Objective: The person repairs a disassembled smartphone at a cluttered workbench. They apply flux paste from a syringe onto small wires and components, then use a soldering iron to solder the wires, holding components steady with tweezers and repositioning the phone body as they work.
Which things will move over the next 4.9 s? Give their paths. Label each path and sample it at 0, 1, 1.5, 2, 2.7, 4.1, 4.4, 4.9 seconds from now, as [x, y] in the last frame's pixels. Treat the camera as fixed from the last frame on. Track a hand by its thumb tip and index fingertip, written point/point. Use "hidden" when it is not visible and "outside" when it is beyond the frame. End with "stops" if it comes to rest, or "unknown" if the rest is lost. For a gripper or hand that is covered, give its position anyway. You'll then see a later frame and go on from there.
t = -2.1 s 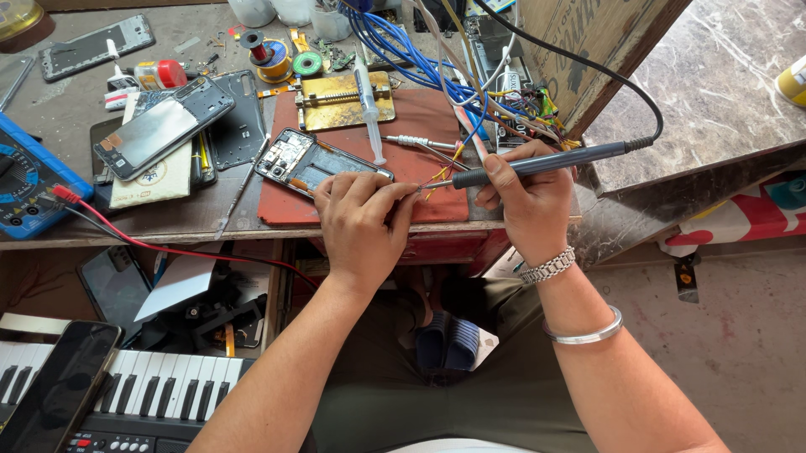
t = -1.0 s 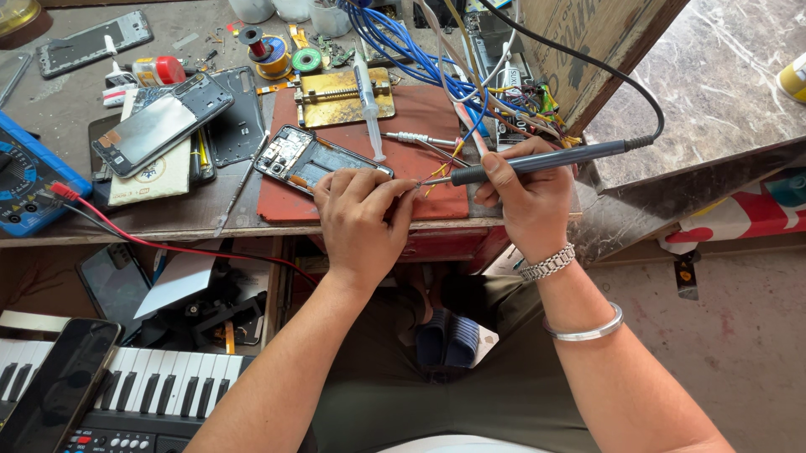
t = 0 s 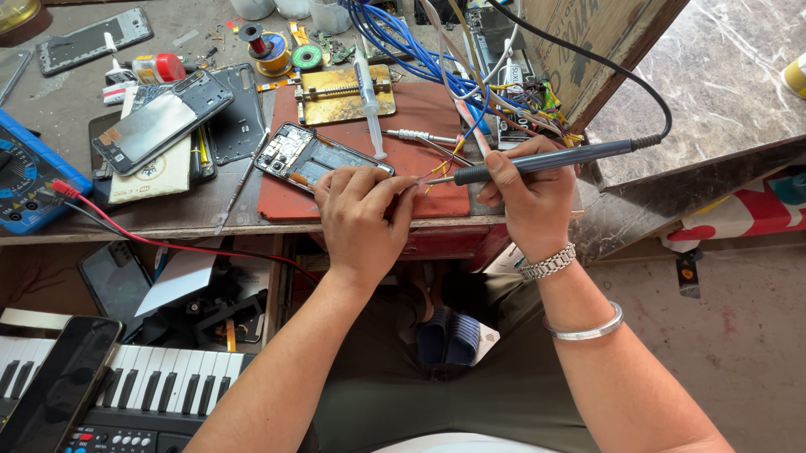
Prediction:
grey-blue soldering iron: [552, 159] [549, 161] [548, 160] [552, 159] [552, 156] [571, 158] [556, 113] [536, 85]
blue lead with thin red wire and yellow sleeves: [443, 165] [445, 164] [472, 164] [472, 164] [472, 164] [466, 130] [449, 134] [457, 137]
left hand: [410, 188]/[408, 182] [410, 188]/[409, 182] [410, 188]/[408, 182] [409, 192]/[411, 183] [402, 193]/[408, 186] [460, 129]/[468, 106] [428, 121]/[427, 110] [441, 129]/[437, 119]
right hand: [495, 155]/[504, 161] [489, 159]/[499, 164] [490, 159]/[499, 164] [504, 158]/[512, 167] [507, 158]/[514, 165] [597, 148]/[556, 151] [582, 117]/[547, 83] [478, 108]/[509, 53]

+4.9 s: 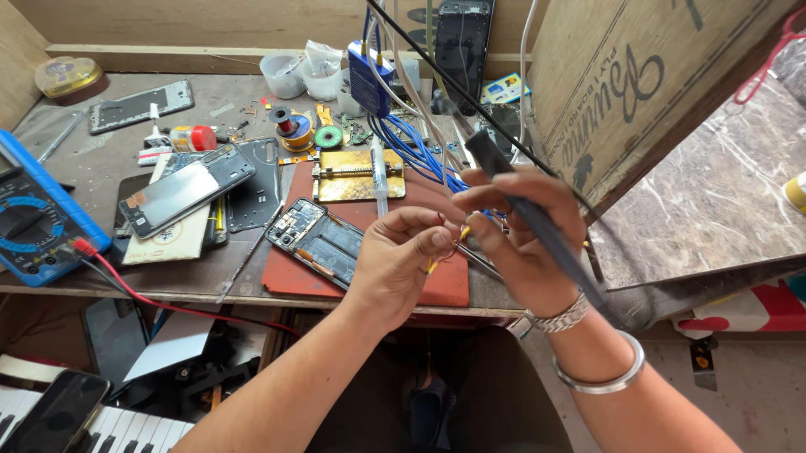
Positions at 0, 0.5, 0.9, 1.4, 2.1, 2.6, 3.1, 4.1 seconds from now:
grey-blue soldering iron: [531, 211] [519, 218] [523, 238] [514, 249] [583, 321] [587, 301] [590, 284] [575, 279]
blue lead with thin red wire and yellow sleeves: [456, 239] [447, 254] [452, 234] [451, 235] [433, 246] [444, 250] [447, 249] [446, 257]
left hand: [439, 234]/[437, 223] [445, 244]/[442, 236] [441, 244]/[438, 236] [436, 249]/[422, 246] [429, 271]/[427, 265] [431, 284]/[435, 282] [434, 277]/[446, 267] [438, 283]/[433, 261]
right hand: [476, 223]/[506, 182] [457, 235]/[490, 179] [455, 238]/[483, 189] [459, 236]/[491, 206] [530, 289]/[527, 273] [537, 282]/[524, 279] [544, 274]/[528, 268] [532, 287]/[518, 270]

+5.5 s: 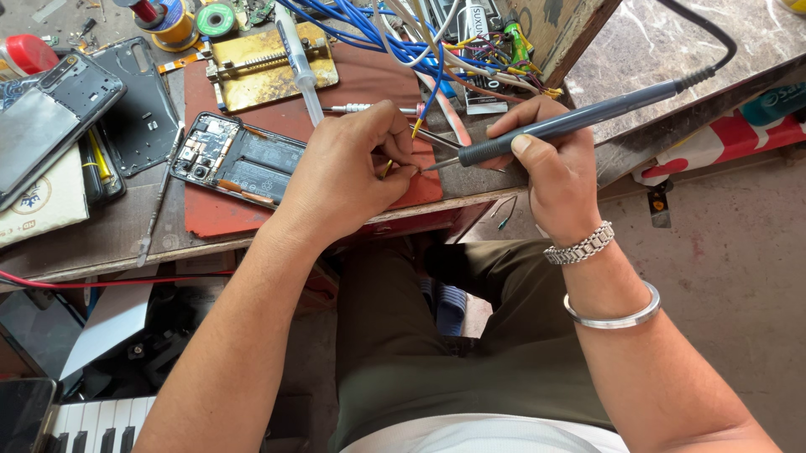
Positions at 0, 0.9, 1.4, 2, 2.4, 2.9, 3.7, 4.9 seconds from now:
right hand: [522, 140]/[502, 131] [521, 160]/[496, 141] stops

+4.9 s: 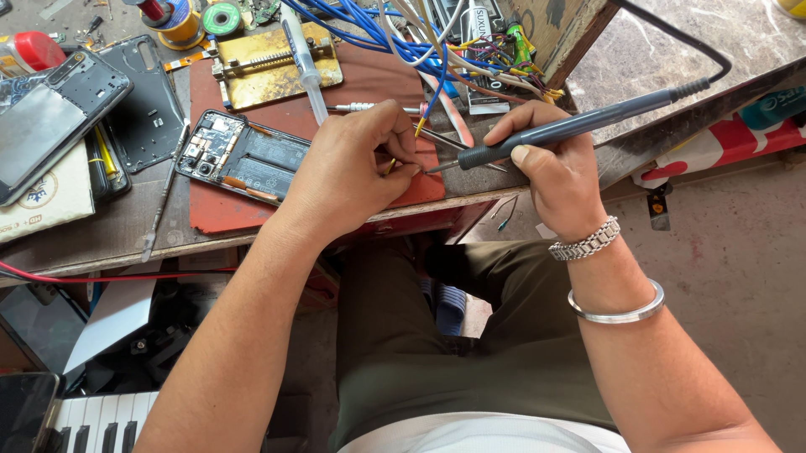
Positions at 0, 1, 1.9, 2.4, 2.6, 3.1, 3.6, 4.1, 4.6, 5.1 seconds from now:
grey-blue soldering iron: [564, 128] [561, 67] [452, 62] [446, 56] [428, 83] [545, 67] [526, 108] [527, 81] [547, 29] [515, 90]
blue lead with thin red wire and yellow sleeves: [417, 137] [405, 119] [408, 124] [417, 133] [422, 132] [419, 126] [422, 137] [415, 127] [390, 96] [373, 92]
left hand: [414, 171]/[403, 147] [389, 109]/[351, 83] [395, 119]/[353, 91] [401, 143]/[373, 99] [405, 150]/[382, 117] [398, 141]/[371, 112] [403, 159]/[402, 135] [400, 130]/[361, 100] [358, 88]/[306, 74] [351, 82]/[294, 71]
right hand: [524, 157]/[500, 139] [519, 110]/[504, 114] [415, 127]/[452, 109] [421, 134]/[445, 115] [428, 144]/[448, 123] [481, 133]/[529, 121] [522, 103]/[496, 149] [486, 114]/[492, 99] [516, 65]/[513, 40] [452, 98]/[494, 78]

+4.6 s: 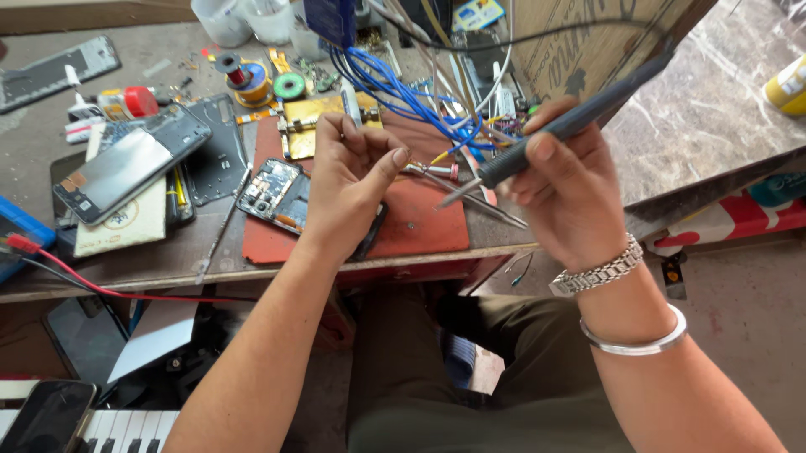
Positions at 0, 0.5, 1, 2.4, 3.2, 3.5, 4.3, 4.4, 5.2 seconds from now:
grey-blue soldering iron: [567, 123] [537, 166] [528, 166] [523, 173] [524, 173] [526, 173] [526, 173] [527, 172] [512, 143]
blue lead with thin red wire and yellow sleeves: [428, 162] [413, 158] [411, 152] [410, 155] [412, 155] [412, 155] [412, 155] [412, 156] [423, 153]
right hand: [540, 149]/[537, 128] [482, 168]/[519, 154] [472, 155]/[506, 149] [463, 157]/[500, 159] [466, 157]/[505, 156] [465, 158]/[506, 157] [467, 156]/[507, 156] [467, 156]/[506, 157] [465, 134]/[473, 101]

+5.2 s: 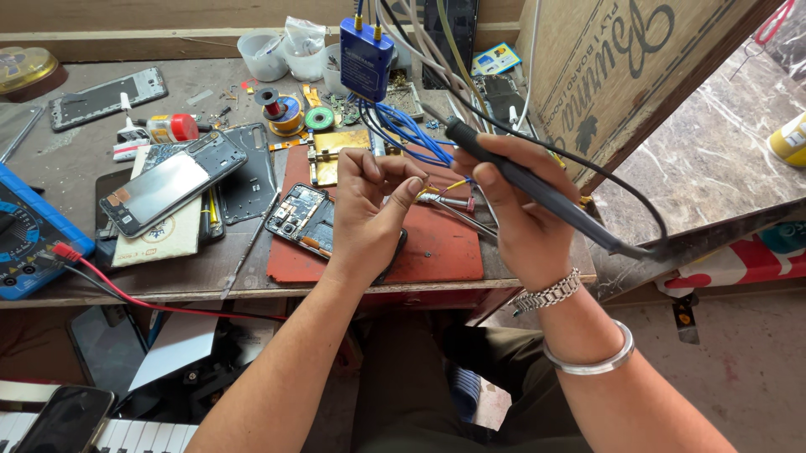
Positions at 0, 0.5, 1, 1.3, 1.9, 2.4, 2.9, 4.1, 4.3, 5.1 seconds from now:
grey-blue soldering iron: [529, 185] [500, 187] [513, 195] [504, 192] [524, 177] [512, 192] [513, 215] [504, 200] stops
blue lead with thin red wire and yellow sleeves: [443, 189] [435, 189] [442, 193] [441, 191] [440, 189] [445, 196] [443, 197] [444, 208] [444, 205] [449, 203]
left hand: [417, 182]/[379, 175] [424, 188]/[387, 178] [426, 187]/[386, 177] [431, 191]/[390, 176] [422, 185]/[431, 167] [436, 199]/[441, 188] [430, 184]/[442, 184] [438, 195]/[452, 189] [437, 191]/[445, 193] [442, 198]/[447, 197]
right hand: [485, 175]/[494, 145] [438, 185]/[461, 146] [459, 188]/[481, 157] [450, 190]/[468, 158] [461, 181]/[496, 140] [457, 197]/[489, 162] [459, 206]/[484, 185] [456, 191]/[464, 167] [452, 189]/[463, 166] [453, 183]/[468, 162]

